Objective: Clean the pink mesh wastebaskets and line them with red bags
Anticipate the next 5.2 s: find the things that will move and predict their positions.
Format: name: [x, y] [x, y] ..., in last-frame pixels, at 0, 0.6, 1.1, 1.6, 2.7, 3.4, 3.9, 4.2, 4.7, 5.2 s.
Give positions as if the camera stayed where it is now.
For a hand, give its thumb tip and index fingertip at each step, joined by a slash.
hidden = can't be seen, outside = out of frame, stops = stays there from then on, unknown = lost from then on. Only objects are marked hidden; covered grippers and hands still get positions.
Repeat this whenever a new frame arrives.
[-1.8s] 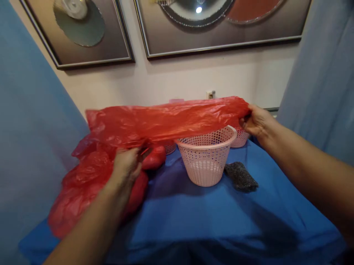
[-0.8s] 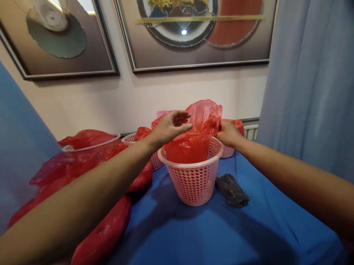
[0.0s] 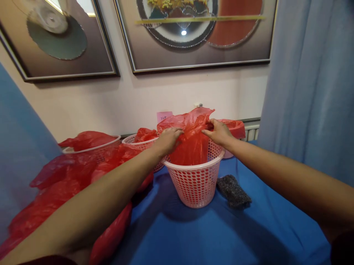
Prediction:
pink mesh wastebasket: [194, 177] [194, 177] [194, 177] [194, 177] [197, 186] [196, 181] [195, 179] [191, 173] stops
empty red plastic bag: [190, 138] [186, 139] [194, 138] [196, 149] [197, 151] [196, 151] [195, 149] [190, 146] stops
left hand: [183, 142]/[185, 135] [182, 132]/[175, 134] [169, 165]/[178, 164] [161, 182]/[172, 177] [166, 175]/[169, 167] [165, 170]/[169, 161] [168, 170]/[172, 165] [171, 175]/[174, 174] [176, 152]/[169, 141] [162, 165]/[157, 158]
right hand: [202, 131]/[204, 125] [206, 136]/[206, 126] [227, 150]/[223, 149] [229, 162]/[225, 164] [231, 155]/[224, 146] [225, 166]/[218, 165] [209, 171]/[201, 166] [222, 160]/[215, 157] [191, 170]/[186, 165] [200, 170]/[197, 162]

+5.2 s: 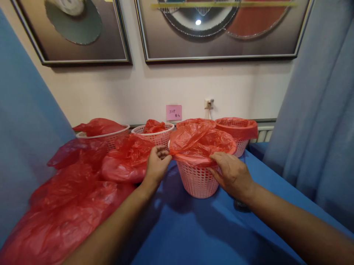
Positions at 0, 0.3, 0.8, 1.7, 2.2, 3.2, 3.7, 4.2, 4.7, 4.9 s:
pink mesh wastebasket: [200, 167] [201, 167] [198, 168] [199, 168] [200, 168] [198, 169] [192, 176] [191, 181] [196, 182] [198, 178]
empty red plastic bag: [202, 144] [202, 142] [195, 143] [196, 146] [202, 146] [201, 148] [198, 152] [196, 150] [198, 152] [199, 152]
left hand: [172, 157]/[167, 149] [184, 145]/[180, 135] [164, 148]/[166, 146] [166, 150]/[158, 138] [171, 157]/[171, 159] [166, 146]/[164, 149] [170, 163]/[167, 162] [168, 159]/[173, 151] [191, 174]/[192, 176] [177, 177]/[184, 179]
right hand: [211, 166]/[209, 158] [211, 167]/[208, 161] [222, 165]/[224, 154] [207, 163]/[198, 157] [230, 156]/[223, 156] [203, 169]/[196, 158] [229, 160]/[223, 156] [225, 155]/[221, 151] [227, 153]/[223, 152] [233, 152]/[229, 151]

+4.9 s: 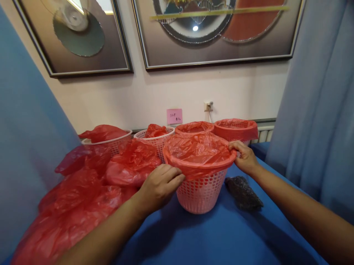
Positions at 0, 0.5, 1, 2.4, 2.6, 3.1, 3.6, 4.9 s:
pink mesh wastebasket: [199, 180] [200, 184] [207, 188] [207, 185] [207, 184] [205, 182] [204, 174] [202, 173]
empty red plastic bag: [199, 155] [201, 161] [210, 168] [206, 163] [206, 162] [204, 162] [204, 155] [200, 151]
left hand: [178, 180]/[186, 181] [160, 159]/[161, 156] [175, 177]/[168, 172] [194, 186]/[204, 172] [192, 187]/[195, 165] [200, 186]/[202, 183] [183, 173]/[192, 150] [186, 166]/[188, 169]
right hand: [233, 153]/[229, 153] [230, 154]/[230, 154] [252, 151]/[254, 139] [225, 187]/[226, 165] [225, 188]/[243, 158] [239, 166]/[232, 164] [206, 172]/[203, 174] [224, 152]/[228, 160]

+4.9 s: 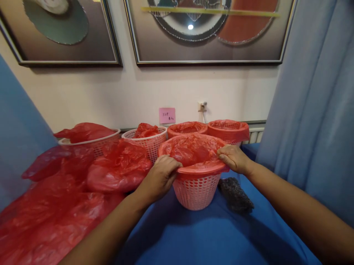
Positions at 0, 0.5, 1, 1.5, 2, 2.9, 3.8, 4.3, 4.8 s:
pink mesh wastebasket: [195, 177] [194, 176] [189, 176] [189, 174] [189, 174] [188, 177] stops
empty red plastic bag: [194, 154] [193, 156] [187, 156] [187, 156] [189, 155] [188, 165] [188, 158] stops
left hand: [178, 170]/[180, 174] [177, 177]/[179, 157] [173, 171]/[178, 172] [171, 176]/[182, 172] [157, 165]/[166, 155] [158, 160]/[160, 165] [162, 175]/[167, 159] [164, 198]/[165, 180] [158, 196]/[152, 182]
right hand: [218, 155]/[222, 163] [213, 168]/[210, 156] [211, 181]/[201, 159] [212, 177]/[200, 156] [209, 164]/[212, 168] [208, 167]/[216, 171] [202, 177]/[193, 162] [210, 176]/[223, 154] [223, 173]/[226, 159]

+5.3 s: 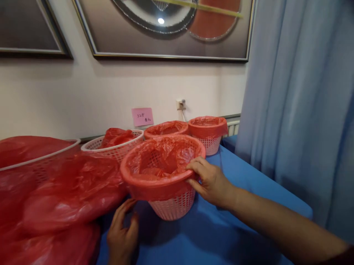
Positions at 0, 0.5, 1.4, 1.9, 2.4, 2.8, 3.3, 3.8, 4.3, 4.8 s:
pink mesh wastebasket: [166, 183] [217, 130] [241, 151] [242, 153] [234, 160] stops
empty red plastic bag: [163, 164] [219, 109] [243, 134] [244, 136] [223, 141] stops
pale pink mesh wastebasket: [113, 151] [113, 151] [113, 151] [113, 151] [113, 151] [113, 151] [113, 151] [113, 151] [124, 162] [123, 159]
left hand: [136, 211]/[135, 201] [153, 207]/[155, 205] [166, 217]/[168, 221] [167, 221]/[170, 228] [167, 238]/[176, 236] [167, 240]/[176, 237] [168, 243]/[176, 239] [139, 190]/[145, 178] [109, 151]/[107, 147] [110, 155]/[107, 151]
right hand: [190, 178]/[185, 174] [259, 136]/[265, 135] [258, 146]/[263, 146] [260, 148]/[260, 141] [227, 191]/[225, 175] [177, 209]/[175, 199] [178, 222]/[174, 220] stops

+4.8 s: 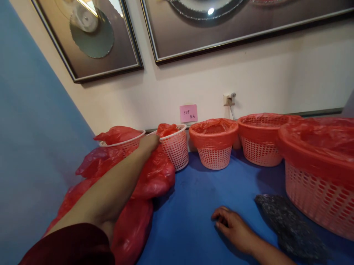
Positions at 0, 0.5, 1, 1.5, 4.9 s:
pale pink mesh wastebasket: [171, 147] [158, 127] [162, 96] [232, 208] outside
small filled red bag: [167, 131] [145, 112] [148, 64] [248, 206] [196, 154]
left hand: [163, 142]/[160, 138] [148, 125]/[144, 127] [119, 121]/[109, 124] [189, 254]/outside [240, 173]/[248, 188]
right hand: [218, 225]/[212, 222] [219, 225]/[213, 222] [227, 204]/[222, 196] outside/[330, 224] unknown

